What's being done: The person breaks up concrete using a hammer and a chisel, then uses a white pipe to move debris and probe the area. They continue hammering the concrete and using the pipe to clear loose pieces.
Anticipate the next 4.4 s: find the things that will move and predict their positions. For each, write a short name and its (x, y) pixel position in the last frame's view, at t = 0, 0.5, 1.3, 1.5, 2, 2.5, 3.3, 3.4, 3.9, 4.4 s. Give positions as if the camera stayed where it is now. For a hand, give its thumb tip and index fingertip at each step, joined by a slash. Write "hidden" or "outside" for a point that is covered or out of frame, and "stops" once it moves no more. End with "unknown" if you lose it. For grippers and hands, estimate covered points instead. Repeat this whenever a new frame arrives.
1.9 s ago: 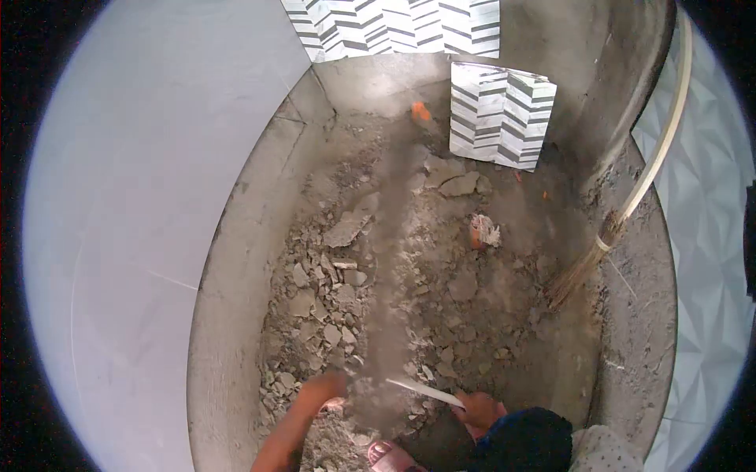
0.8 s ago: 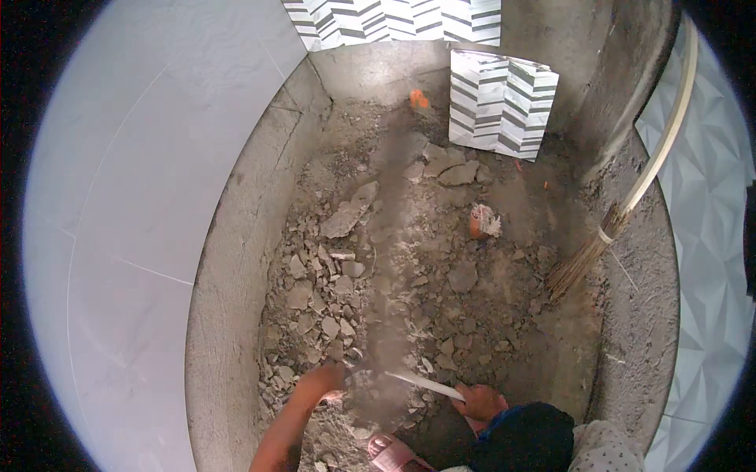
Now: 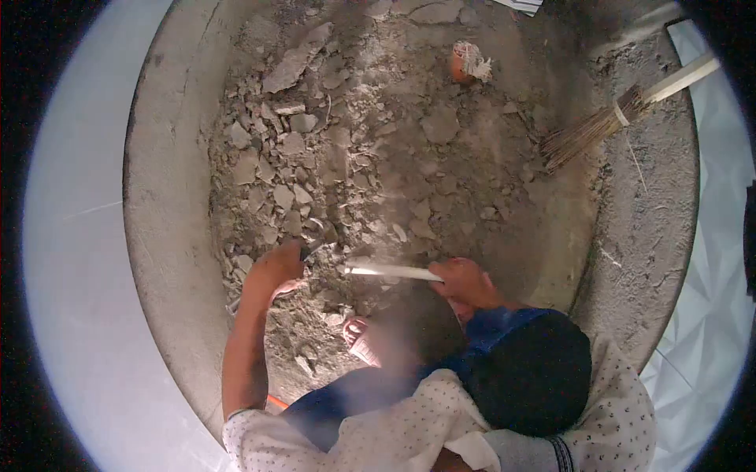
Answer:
claw hammer with black grip: (295, 251) (292, 252) (296, 252) (296, 250) (300, 249) (298, 251) (319, 232) (346, 207) (465, 133) (491, 130)
white plastic pipe: (402, 271) (404, 283) (441, 227) (533, 119) (548, 120) (566, 131) (517, 168) (547, 154) (552, 143) (551, 144)
left hand: (294, 266)/(293, 257) (294, 259)/(291, 243) (291, 265)/(289, 254) (292, 260)/(295, 245) (296, 260)/(296, 244) (295, 259)/(296, 246) (321, 245)/(310, 238) (352, 216)/(340, 205) (474, 140)/(458, 133) (497, 132)/(477, 135)
right hand: (435, 285)/(435, 272) (439, 292)/(437, 279) (461, 238)/(467, 235) (534, 145)/(523, 156) (546, 147)/(535, 162) (554, 155)/(554, 164) (525, 210)/(527, 211) (549, 188)/(551, 189) (572, 166)/(578, 171) (568, 163)/(577, 168)

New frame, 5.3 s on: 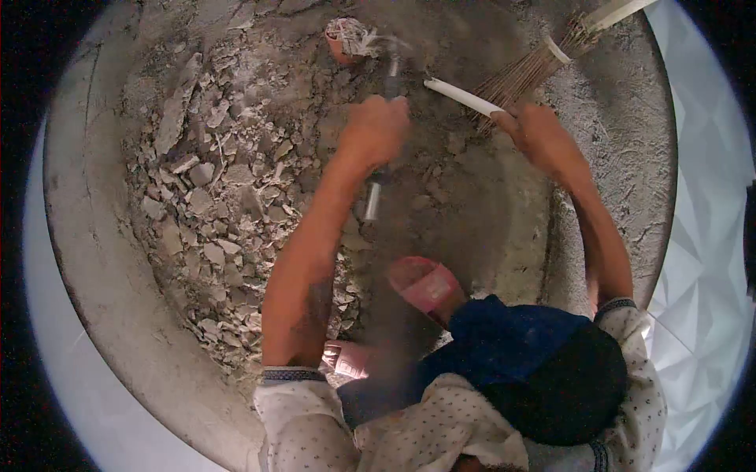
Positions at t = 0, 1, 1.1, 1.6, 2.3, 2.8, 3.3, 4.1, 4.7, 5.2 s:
claw hammer with black grip: (387, 106) (363, 194) (354, 216) (336, 179) (366, 169) (376, 212) (336, 172) (402, 162) (405, 146) (385, 148)
white plastic pipe: (472, 101) (500, 151) (495, 124) (488, 126) (501, 142) (481, 143) (462, 108) (462, 104) (466, 101) (474, 102)
left hand: (396, 97)/(374, 107) (374, 196)/(359, 203) (360, 227)/(346, 229) (352, 199)/(339, 196) (374, 176)/(369, 186) (383, 225)/(372, 229) (355, 165)/(352, 174) (412, 154)/(407, 161) (411, 141)/(405, 152) (390, 144)/(400, 155)
right hand: (496, 114)/(516, 124) (535, 179)/(535, 203) (521, 160)/(526, 177) (512, 166)/(520, 177) (528, 179)/(528, 190) (510, 183)/(519, 185) (493, 132)/(505, 128) (489, 129)/(501, 126) (495, 126)/(507, 126) (500, 127)/(512, 130)

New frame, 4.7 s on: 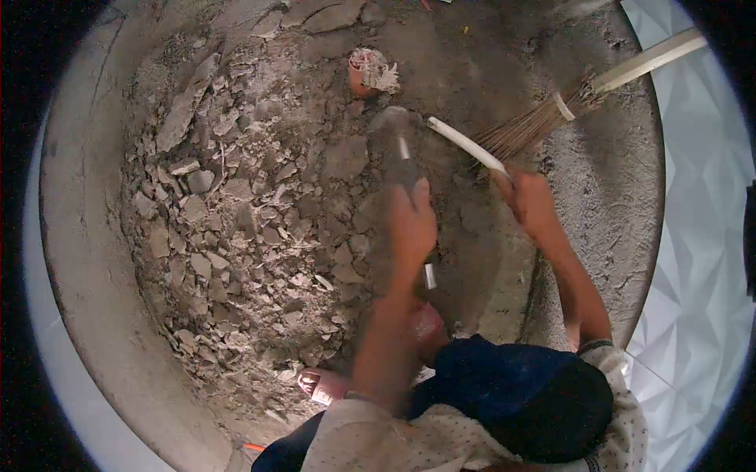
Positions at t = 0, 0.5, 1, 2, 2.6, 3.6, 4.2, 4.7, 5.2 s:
claw hammer with black grip: (410, 186) (391, 186) (409, 195) (345, 206) (386, 203) (390, 183) (370, 166) (397, 110) (374, 83)
white plastic pipe: (472, 149) (480, 151) (478, 149) (447, 134) (445, 131) (458, 129) (459, 122) (462, 122) (461, 115)
left hand: (417, 182)/(408, 192) (398, 183)/(405, 194) (425, 192)/(438, 204) (352, 203)/(365, 214) (404, 199)/(394, 202) (403, 171)/(418, 187) (380, 171)/(386, 191) (411, 110)/(382, 111) (399, 74)/(375, 81)
right hand: (497, 175)/(508, 176) (501, 177)/(512, 181) (498, 175)/(507, 172) (471, 158)/(478, 148) (471, 155)/(481, 152) (485, 157)/(494, 158) (481, 148)/(484, 162) (482, 138)/(492, 156) (484, 135)/(494, 151)

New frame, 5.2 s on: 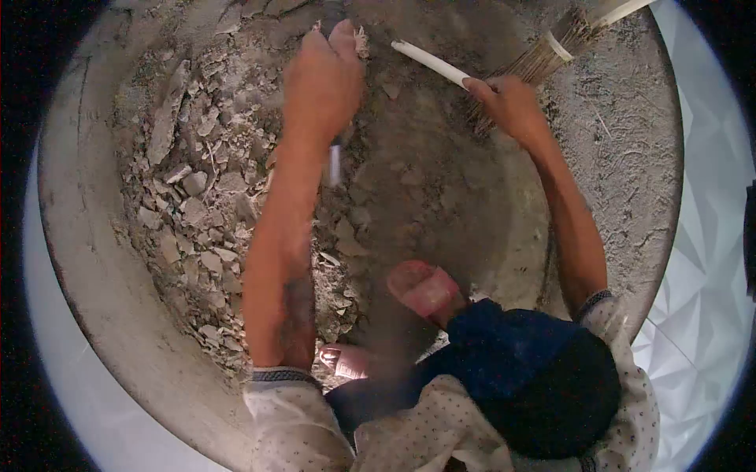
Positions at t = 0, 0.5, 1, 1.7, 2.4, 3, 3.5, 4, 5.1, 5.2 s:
claw hammer with black grip: (332, 53) (350, 69) (336, 73) (368, 66) outside outside (349, 126) (334, 182) (311, 227) (310, 229)
white plastic pipe: (441, 67) (442, 64) (439, 57) (448, 65) (443, 59) (443, 60) (458, 63) (426, 87) (349, 218) (348, 219)
left hand: (355, 37)/(335, 50) (367, 62)/(346, 70) (348, 70)/(332, 90) (371, 78)/(358, 81) outside outside (364, 126)/(351, 140) (355, 169)/(347, 171) (344, 234)/(330, 221) (342, 236)/(327, 223)
right hand: (469, 86)/(485, 101) (468, 77)/(487, 88) (464, 74)/(476, 94) (466, 83)/(478, 102) (463, 82)/(480, 100) (466, 80)/(481, 97) (486, 97)/(495, 101) (479, 102)/(488, 89) (347, 124)/(356, 168) (344, 128)/(356, 170)

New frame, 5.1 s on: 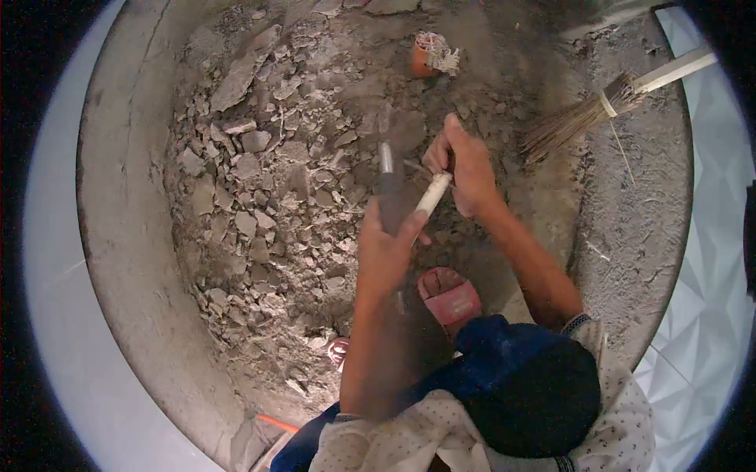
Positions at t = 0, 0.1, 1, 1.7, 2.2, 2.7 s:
claw hammer with black grip: (390, 201) (388, 203) (351, 200) (332, 204) (370, 192) (419, 177)
white plastic pipe: (430, 199) (428, 201) (488, 166) (484, 111) (527, 111) (523, 90)
left hand: (423, 212)/(407, 201) (420, 214)/(402, 203) (385, 195)/(368, 190) (364, 202)/(348, 196) (389, 189)/(385, 199) (432, 176)/(432, 187)
right hand: (452, 120)/(447, 159) (448, 122)/(446, 161) (484, 183)/(476, 187) (478, 119)/(472, 130) (539, 119)/(544, 113) (539, 96)/(539, 87)

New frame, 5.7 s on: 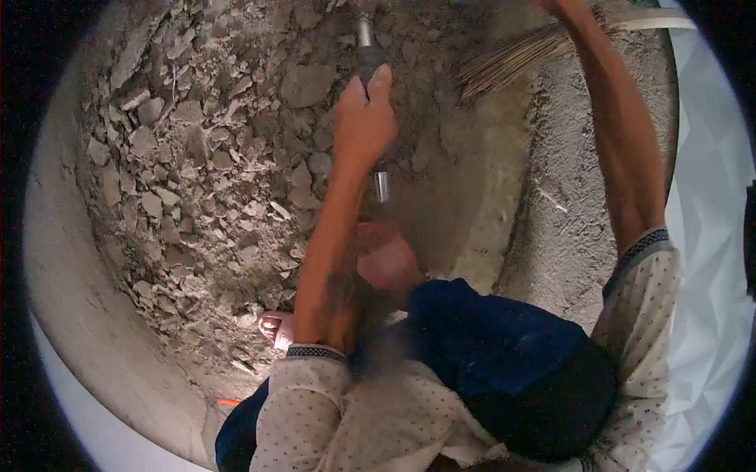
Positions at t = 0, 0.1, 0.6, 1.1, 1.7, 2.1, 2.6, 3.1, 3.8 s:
claw hammer with black grip: (373, 73) (369, 67) outside outside outside outside outside outside outside
white plastic pipe: hidden outside outside outside (476, 14) outside outside outside outside
left hand: (382, 74)/(376, 95) (378, 67)/(373, 91) outside outside outside/(378, 15) outside/(346, 15) outside outside outside
right hand: outside (486, 7)/(492, 4) outside outside (494, 15)/(495, 13) (455, 2)/(460, 5) (452, 7)/(456, 11) outside/(464, 10) outside/(460, 2)

